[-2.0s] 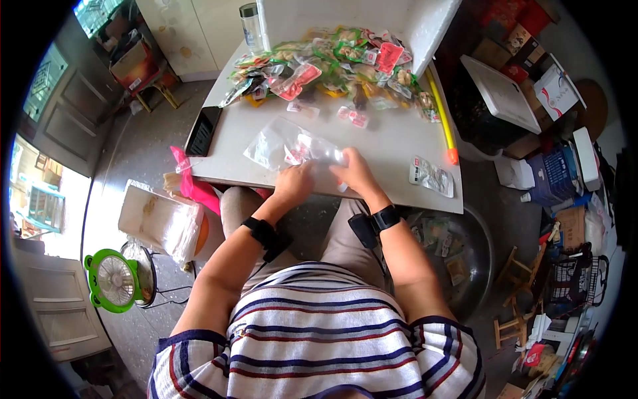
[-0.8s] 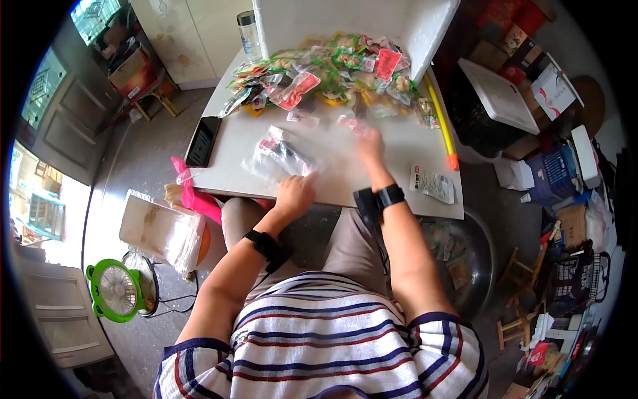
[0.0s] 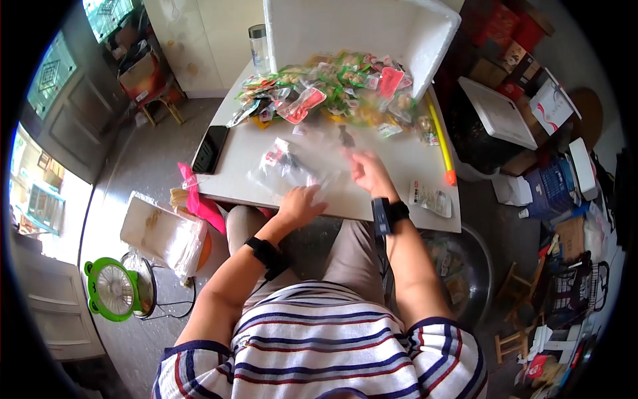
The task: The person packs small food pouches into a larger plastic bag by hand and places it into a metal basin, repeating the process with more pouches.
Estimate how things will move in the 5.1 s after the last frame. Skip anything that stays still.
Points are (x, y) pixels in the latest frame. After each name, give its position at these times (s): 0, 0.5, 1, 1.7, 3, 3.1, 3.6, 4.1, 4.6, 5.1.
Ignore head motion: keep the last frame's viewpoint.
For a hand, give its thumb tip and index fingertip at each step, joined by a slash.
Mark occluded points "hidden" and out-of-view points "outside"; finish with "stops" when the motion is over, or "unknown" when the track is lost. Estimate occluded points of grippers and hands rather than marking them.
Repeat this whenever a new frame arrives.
clear plastic bag: (291, 172) (291, 177) (291, 177) (298, 176) (287, 179) (287, 179) (285, 183) (282, 180) (294, 178) (309, 200)
clear meat pouch with red label: (346, 142) (347, 205) (346, 234) (362, 205) (319, 190) (317, 190) (297, 185) (285, 181) (294, 180) hidden
left hand: (322, 203)/(318, 188) (335, 213)/(336, 207) (340, 247)/(351, 223) (314, 204)/(309, 202) (317, 197)/(315, 197) (317, 200)/(315, 200) (311, 211)/(309, 211) (305, 227)/(305, 203) (296, 213)/(302, 199) (296, 223)/(311, 209)
right hand: (355, 154)/(352, 149) (362, 225)/(357, 206) (383, 225)/(375, 213) (390, 216)/(386, 215) (341, 202)/(338, 202) (339, 201)/(335, 202) (328, 199)/(325, 201) (333, 189)/(331, 189) (336, 196)/(335, 198) (326, 213)/(326, 208)

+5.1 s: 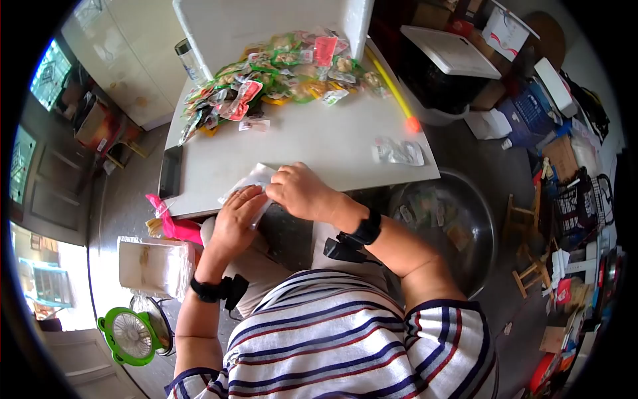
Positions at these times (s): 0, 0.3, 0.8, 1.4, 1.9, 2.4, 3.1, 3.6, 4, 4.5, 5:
clear plastic bag: (251, 190) (303, 209) (446, 226) hidden hidden (447, 286) (461, 258) hidden hidden hidden hidden
left hand: (254, 217)/(263, 198) (269, 220)/(274, 203) (300, 246)/(311, 226) outside (376, 266)/(371, 268) (310, 212)/(308, 216) (286, 213)/(284, 218) (194, 227)/(198, 237) (173, 259)/(170, 258) (176, 270)/(174, 270) (171, 268)/(171, 272)
right hand: (279, 198)/(278, 193) (332, 201)/(335, 199) (452, 228)/(454, 227) (436, 267)/(437, 267) (441, 272)/(439, 273) (449, 288)/(448, 289) (454, 267)/(455, 267) (422, 206)/(423, 201) (349, 207)/(347, 201) (316, 216)/(315, 210) (303, 220)/(301, 215)

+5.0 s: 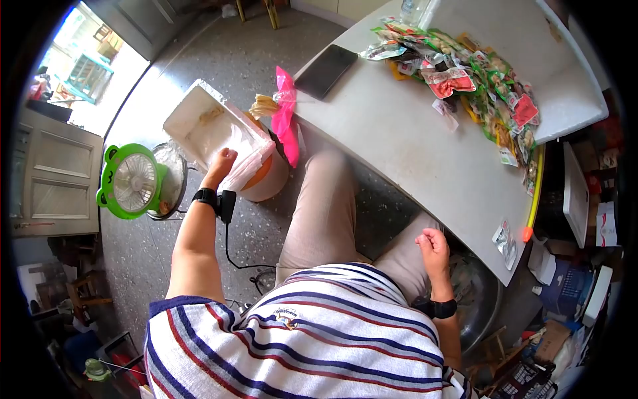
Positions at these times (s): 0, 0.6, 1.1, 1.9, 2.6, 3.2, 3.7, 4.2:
clear plastic bag: (235, 150) (300, 97) (400, 153) (407, 130) (427, 144) (435, 158) (429, 148) (428, 149)
clear meat pouch with red label: (446, 114) (446, 114) (446, 114) (456, 109) (475, 212) (439, 178) (425, 152) (426, 145)
left hand: (236, 154)/(232, 156) (293, 143)/(278, 151) (409, 171)/(404, 177) (409, 166)/(407, 160) (437, 174)/(429, 169) (437, 186)/(435, 182) (421, 198)/(423, 188) (283, 299)/(283, 293)
right hand: (421, 238)/(422, 231) (410, 211)/(415, 200) (429, 169)/(423, 173) (456, 125)/(458, 123) (489, 234)/(488, 225) (459, 207)/(452, 202) (446, 181)/(445, 175) (449, 205)/(447, 200)

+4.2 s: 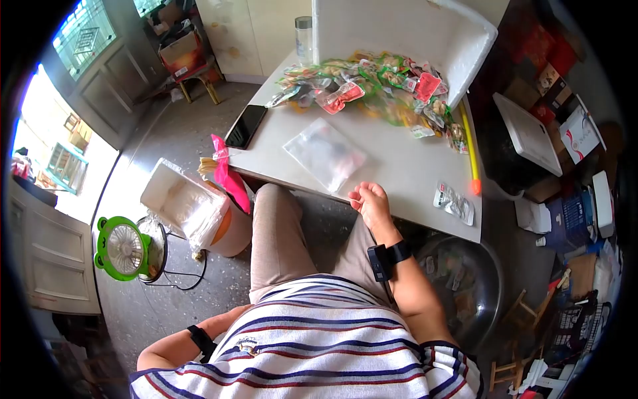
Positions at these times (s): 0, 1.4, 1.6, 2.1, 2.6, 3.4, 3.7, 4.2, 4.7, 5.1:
clear meat pouch with red label: hidden (304, 86) (309, 87) (323, 126) (350, 185) (377, 188) (367, 186) (338, 171) (328, 162) (328, 158)
left hand: (259, 318)/(260, 315) (306, 97)/(306, 95) (309, 96)/(309, 95) (314, 112)/(313, 114) (339, 170)/(338, 169) (340, 183)/(340, 184) (346, 179)/(342, 179) (341, 188)/(337, 189) (339, 196)/(342, 190) (329, 183)/(333, 176)
right hand: (362, 188)/(361, 185) (369, 183)/(371, 178) (370, 182)/(372, 178) (371, 184)/(374, 181) (357, 207)/(362, 186) (396, 201)/(395, 197) (386, 191)/(383, 191) (364, 186)/(363, 189) (352, 179)/(348, 178) (367, 172)/(366, 160)

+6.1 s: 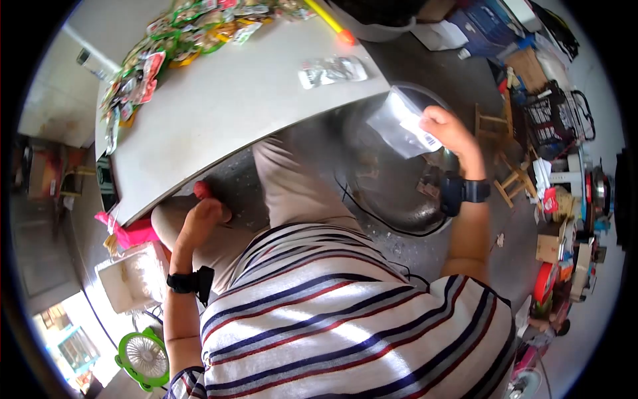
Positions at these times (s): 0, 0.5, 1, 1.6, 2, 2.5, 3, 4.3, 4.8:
clear plastic bag: (404, 124) (412, 184) (424, 195) hidden hidden hidden hidden hidden hidden
clear plastic bag: hidden hidden hidden hidden (150, 277) (151, 276) (132, 286) (155, 144) (154, 145)
left hand: (218, 213)/(218, 206) (223, 218)/(222, 213) (222, 218)/(221, 213) (154, 245)/(152, 243) (153, 283)/(146, 283) (153, 285)/(154, 286) (128, 301)/(131, 302) (167, 150)/(165, 153) (169, 151)/(166, 154)
right hand: (419, 124)/(422, 126) (410, 187)/(412, 186) (413, 220)/(413, 220) (350, 151)/(348, 147) (284, 161)/(281, 155) (266, 168)/(265, 163) (252, 169)/(250, 164) (185, 110)/(190, 109) (205, 58)/(204, 38)

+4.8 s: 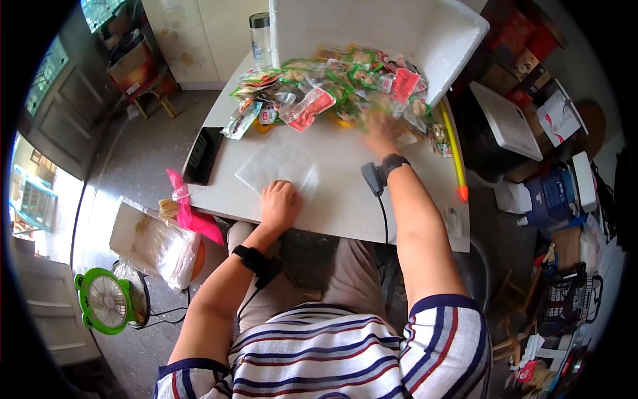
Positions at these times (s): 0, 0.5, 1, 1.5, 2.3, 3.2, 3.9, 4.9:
clear plastic bag: (277, 172) (277, 172) (277, 172) (277, 172) (277, 172) (341, 169) (311, 158) (317, 174)
yellow-edged food pouch: hidden hidden hidden (368, 124) (362, 180) (392, 226) (384, 217) (326, 218)
green and white food pouch: hidden (376, 125) (362, 165) stops
yellow food pouch with pale label: (395, 134) (397, 141) (398, 154) (398, 169) stops
left hand: (297, 195)/(293, 195) (297, 195)/(294, 194) (295, 196)/(293, 195) (296, 195)/(293, 194) (313, 193)/(304, 177) (367, 206)/(363, 195) (311, 187)/(309, 187) (289, 205)/(284, 192)
right hand: (362, 134)/(371, 115) (367, 128)/(367, 124) (354, 130)/(357, 127) (354, 129)/(354, 129) (396, 187)/(394, 181) (410, 236)/(411, 228) (401, 225)/(400, 217) (344, 216)/(341, 206)

